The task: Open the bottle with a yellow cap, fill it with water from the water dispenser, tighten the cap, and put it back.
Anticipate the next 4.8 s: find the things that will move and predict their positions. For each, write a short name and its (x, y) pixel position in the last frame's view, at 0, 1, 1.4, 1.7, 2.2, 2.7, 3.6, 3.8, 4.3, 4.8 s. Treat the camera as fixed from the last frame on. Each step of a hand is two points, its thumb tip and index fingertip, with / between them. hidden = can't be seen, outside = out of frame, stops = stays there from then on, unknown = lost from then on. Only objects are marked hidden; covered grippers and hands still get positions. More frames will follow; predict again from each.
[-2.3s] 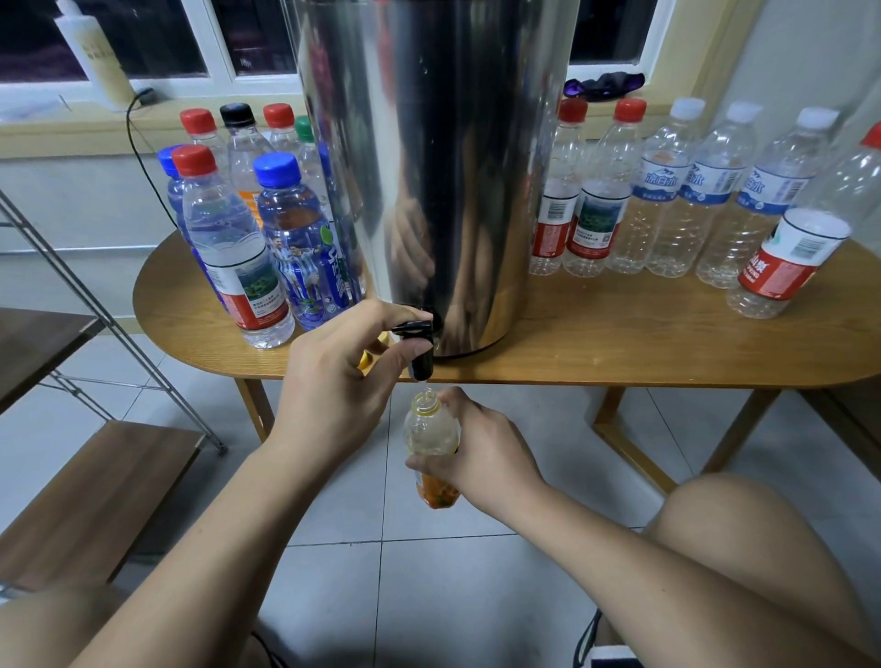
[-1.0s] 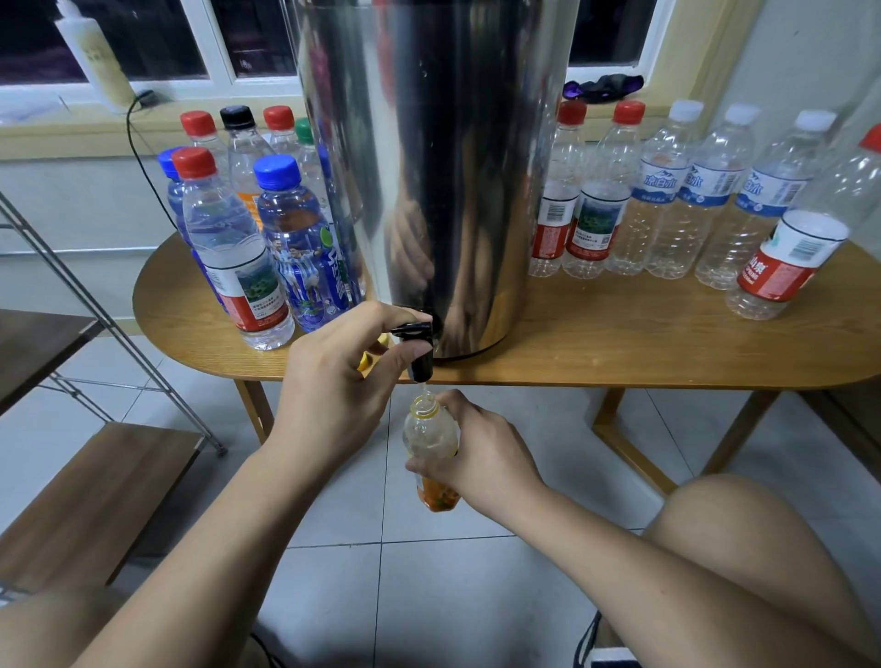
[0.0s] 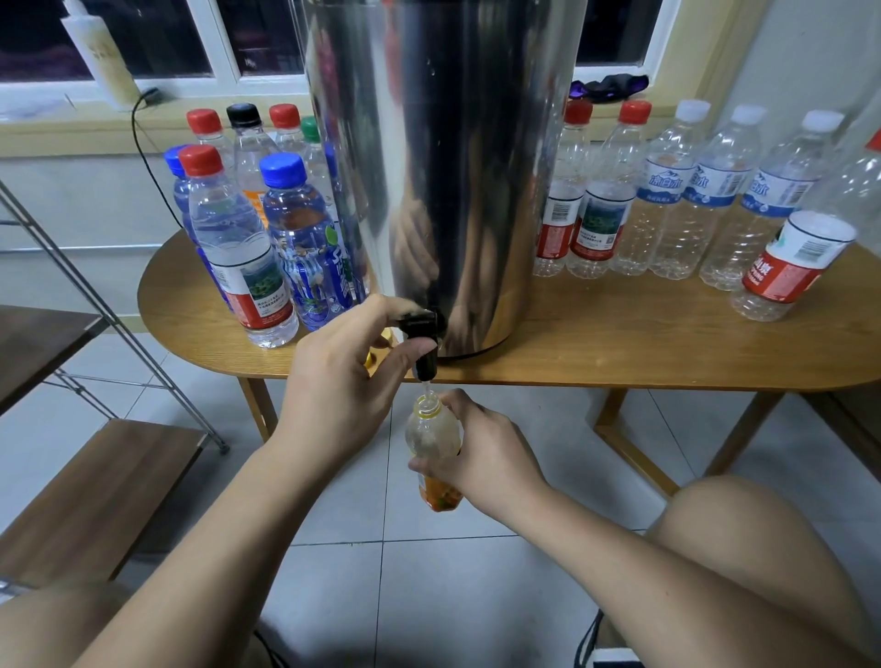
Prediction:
yellow-labelled juice bottle: (436, 455) (439, 457) (441, 462) (434, 477) (430, 491) (430, 491) (432, 491) (427, 490) (434, 486) (434, 483)
yellow bottle cap: (372, 358) (356, 359) (373, 387) (402, 415) (411, 437) (409, 438) (412, 446) (404, 437) (414, 440) (413, 446)
left hand: (422, 340)/(416, 309) (372, 365)/(366, 338) (390, 395)/(385, 373) (415, 426)/(406, 408) (431, 455)/(419, 433) (436, 452)/(410, 428) (415, 461)/(441, 433) (433, 459)/(407, 433) (428, 459)/(432, 430) (408, 455)/(438, 441)
right hand: (412, 456)/(437, 403) (412, 464)/(442, 400) (416, 472)/(441, 409) (405, 489)/(433, 426) (401, 505)/(425, 443) (402, 506)/(428, 448) (405, 502)/(423, 430) (402, 504)/(426, 448) (408, 499)/(425, 440) (409, 499)/(430, 441)

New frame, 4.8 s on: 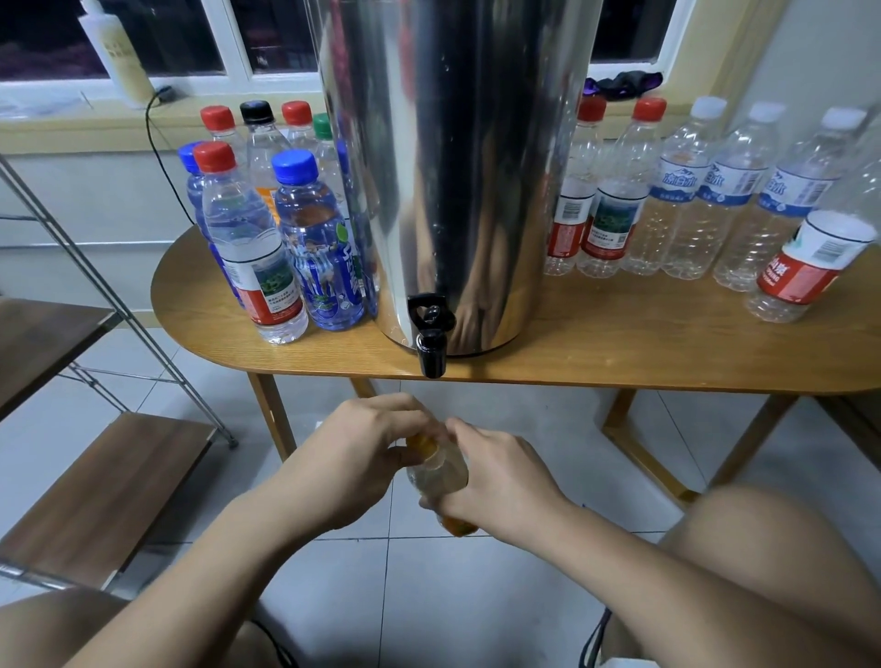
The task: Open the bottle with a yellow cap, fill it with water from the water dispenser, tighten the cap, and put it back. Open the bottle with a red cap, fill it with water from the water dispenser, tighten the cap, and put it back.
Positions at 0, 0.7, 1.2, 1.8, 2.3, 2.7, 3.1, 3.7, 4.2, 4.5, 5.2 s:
yellow-labelled juice bottle: (442, 481) (441, 481) (445, 478) (463, 448) (364, 356) (305, 291) (283, 276) (268, 254) stops
yellow bottle cap: (421, 443) (414, 431) (434, 420) (481, 392) (369, 287) (287, 211) (253, 192) (237, 174) stops
red-labelled clear water bottle: (820, 247) (820, 247) (820, 247) (820, 247) (820, 247) (820, 247) (820, 247) (820, 247) (820, 247) (820, 247) (847, 231)
red-capped clear water bottle: (253, 249) (253, 249) (253, 249) (253, 249) (253, 249) (253, 249) (242, 219) (231, 204) stops
blue drink bottle: (202, 216) (202, 216) (202, 216) (202, 216) (202, 216) (202, 216) (202, 216) (184, 215) (197, 227) stops
left hand: (416, 452)/(446, 439) (434, 440)/(428, 425) (440, 447)/(435, 391) (465, 492)/(449, 444) (381, 404)/(361, 354) (330, 322)/(294, 291) (316, 307)/(264, 274) (302, 304)/(246, 265) (381, 380)/(355, 352) (429, 416)/(414, 388) (488, 441)/(478, 424)
right hand: (416, 497)/(438, 439) (418, 494)/(432, 433) (422, 489)/(437, 419) (445, 468)/(472, 404) (444, 460)/(458, 413) (445, 461)/(450, 426) (445, 466)/(447, 432) (453, 453)/(454, 423) (489, 414)/(496, 391) (574, 358)/(587, 346) (766, 250)/(850, 238)

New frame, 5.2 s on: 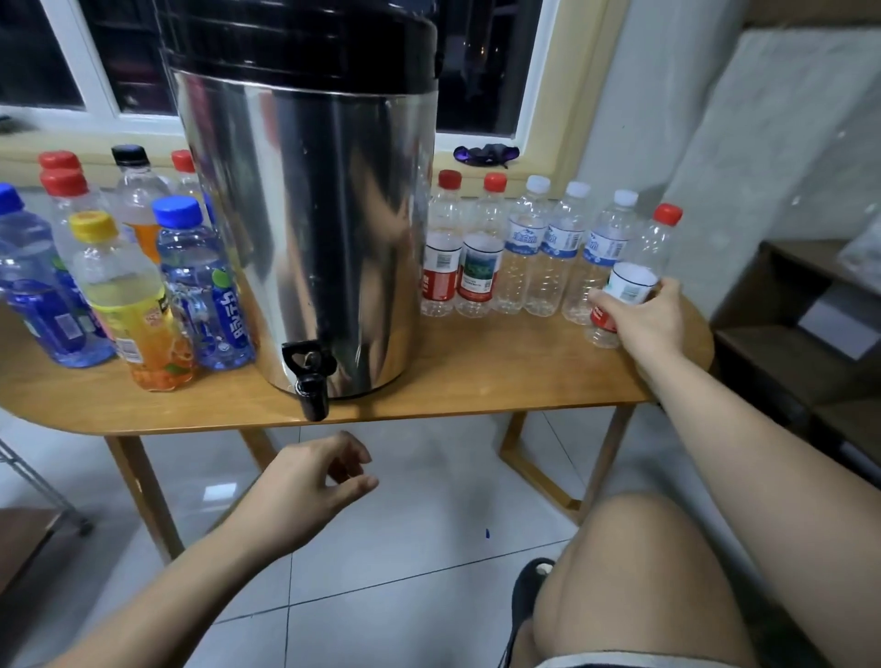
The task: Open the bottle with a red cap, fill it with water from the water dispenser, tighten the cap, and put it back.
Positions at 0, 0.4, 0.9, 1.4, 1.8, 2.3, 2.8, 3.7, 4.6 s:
red-labelled clear water bottle: (632, 278) (611, 280) (452, 364) (343, 502) (340, 535) (359, 541) (359, 519) (353, 520) (347, 505)
red bottle cap: (668, 213) (652, 210) (482, 270) (313, 428) (287, 460) (294, 464) (291, 464) (281, 467) (230, 403)
left hand: (376, 476)/(367, 461) (368, 474)/(360, 457) (339, 473)/(332, 454) (314, 457)/(306, 420) (312, 473)/(323, 440) (311, 476)/(320, 455) (317, 484)/(324, 459) (308, 485)/(319, 454) (265, 410)/(249, 390)
right hand: (589, 292)/(642, 282) (581, 288)/(618, 277) (431, 394)/(461, 353) (339, 540)/(359, 480) (323, 566)/(333, 486) (329, 562)/(341, 470) (336, 546)/(346, 458) (331, 554)/(342, 462) (325, 534)/(343, 450)

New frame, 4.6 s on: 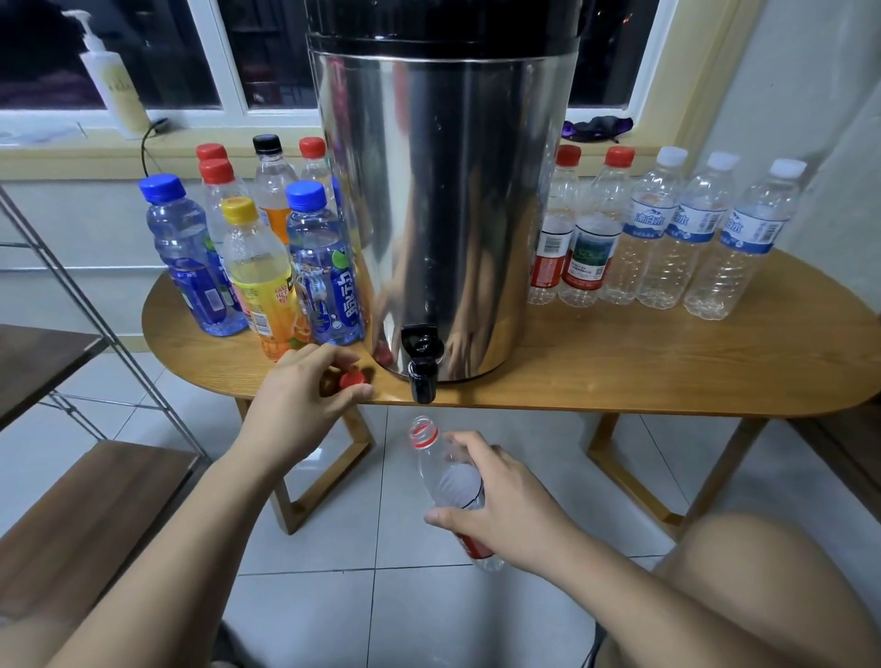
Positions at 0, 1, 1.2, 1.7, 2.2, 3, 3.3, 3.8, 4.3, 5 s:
red-labelled clear water bottle: (458, 493) (442, 482) (441, 483) (438, 485) (435, 481) stops
left hand: (373, 389)/(359, 368) (419, 371)/(418, 346) stops
right hand: (426, 515)/(444, 435) (410, 496)/(441, 430) stops

